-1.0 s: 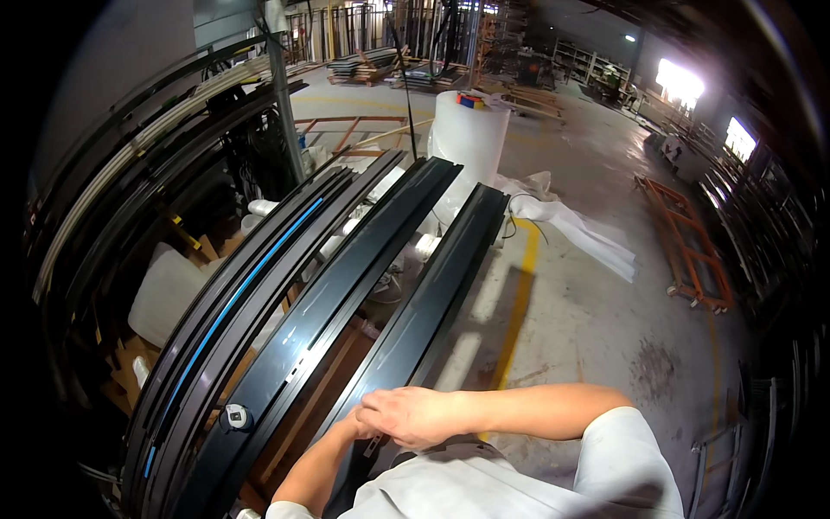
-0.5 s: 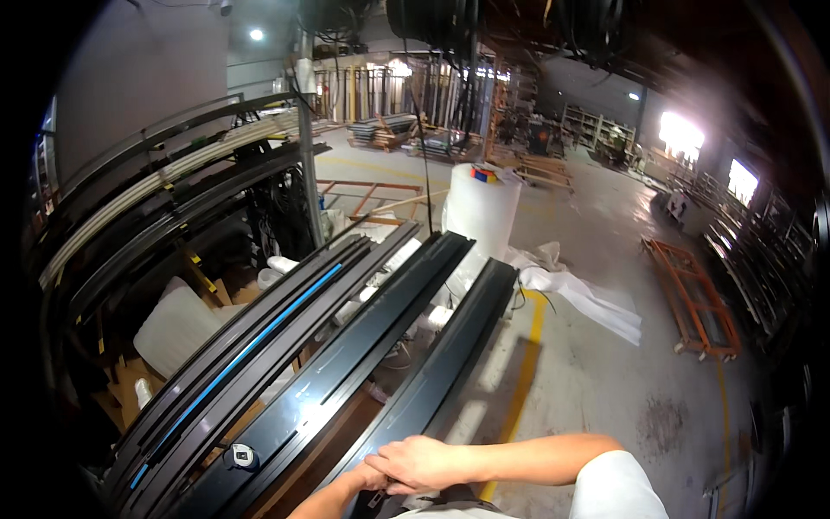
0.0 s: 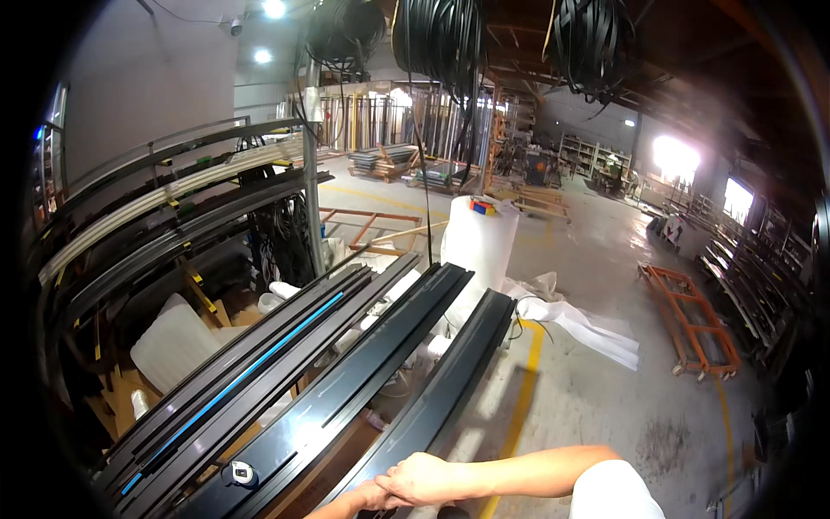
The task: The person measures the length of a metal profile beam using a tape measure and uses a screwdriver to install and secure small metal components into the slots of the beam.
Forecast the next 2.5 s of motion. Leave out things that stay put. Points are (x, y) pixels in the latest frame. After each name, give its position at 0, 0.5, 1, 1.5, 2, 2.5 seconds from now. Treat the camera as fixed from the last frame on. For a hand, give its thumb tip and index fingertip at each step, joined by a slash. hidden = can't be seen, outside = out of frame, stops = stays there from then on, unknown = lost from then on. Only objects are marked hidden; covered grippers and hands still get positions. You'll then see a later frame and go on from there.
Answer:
left hand: (403, 496)/(401, 492) (402, 494)/(401, 490) (403, 495)/(402, 490) (402, 506)/(400, 499) (405, 508)/(405, 502) outside

